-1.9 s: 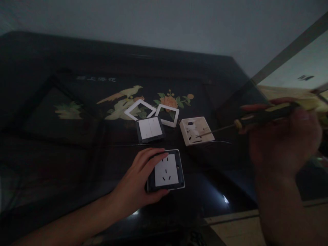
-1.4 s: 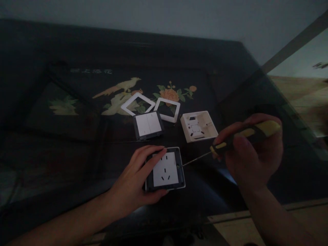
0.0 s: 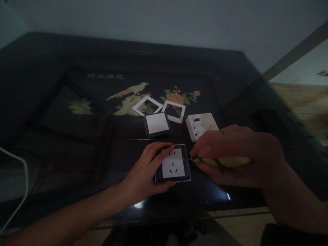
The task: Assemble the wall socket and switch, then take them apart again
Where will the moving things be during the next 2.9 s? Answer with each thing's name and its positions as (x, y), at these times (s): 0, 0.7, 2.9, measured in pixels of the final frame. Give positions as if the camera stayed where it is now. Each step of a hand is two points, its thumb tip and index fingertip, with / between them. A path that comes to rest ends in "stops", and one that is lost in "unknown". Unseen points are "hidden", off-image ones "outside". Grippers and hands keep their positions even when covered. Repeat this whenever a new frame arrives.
right hand: (195, 167)/(187, 170) (197, 161)/(203, 165) (235, 166)/(201, 163)

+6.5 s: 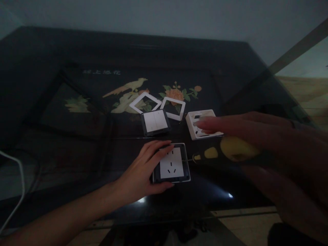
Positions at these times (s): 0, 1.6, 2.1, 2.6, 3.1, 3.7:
yellow and black screwdriver: (218, 152) hidden (223, 154) (221, 152) (221, 158) (219, 158)
small metal screw: (183, 161) hidden (191, 158) (192, 158) (190, 159) (188, 160)

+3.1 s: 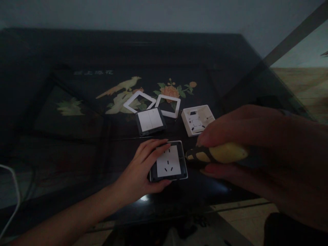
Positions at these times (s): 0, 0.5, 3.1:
yellow and black screwdriver: (211, 154) (210, 154) (204, 148)
right hand: (203, 158)/(194, 145) (204, 157)/(196, 143) (229, 161)/(194, 124)

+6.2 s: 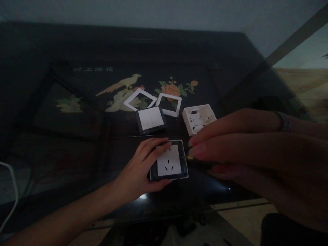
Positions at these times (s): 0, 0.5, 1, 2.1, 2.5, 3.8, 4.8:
yellow and black screwdriver: hidden (212, 162) (207, 152) (213, 142) hidden hidden (211, 152)

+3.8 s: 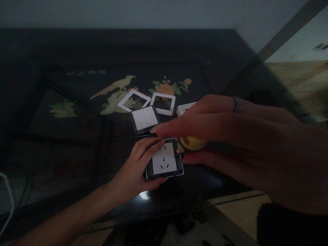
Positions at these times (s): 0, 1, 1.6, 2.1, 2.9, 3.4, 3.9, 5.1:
yellow and black screwdriver: hidden (192, 145) (189, 141) (229, 116) (194, 143) (195, 146) (192, 144) (191, 146)
left hand: (163, 174)/(165, 141) (163, 175)/(165, 142) (163, 174)/(165, 141) (157, 167)/(160, 138) (147, 146)/(154, 142) (168, 116)/(167, 116) (170, 113)/(168, 116) (146, 155)/(148, 156)

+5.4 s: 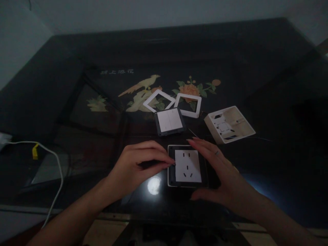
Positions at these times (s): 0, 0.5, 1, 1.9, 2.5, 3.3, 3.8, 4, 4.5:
left hand: (169, 163)/(176, 164) (171, 163)/(175, 163) (176, 165)/(176, 165) (177, 165)/(179, 166) (177, 166)/(177, 165) (172, 164)/(174, 165) stops
right hand: (187, 196)/(188, 143) (185, 188)/(185, 145) (185, 188)/(184, 147) (186, 188)/(184, 150) stops

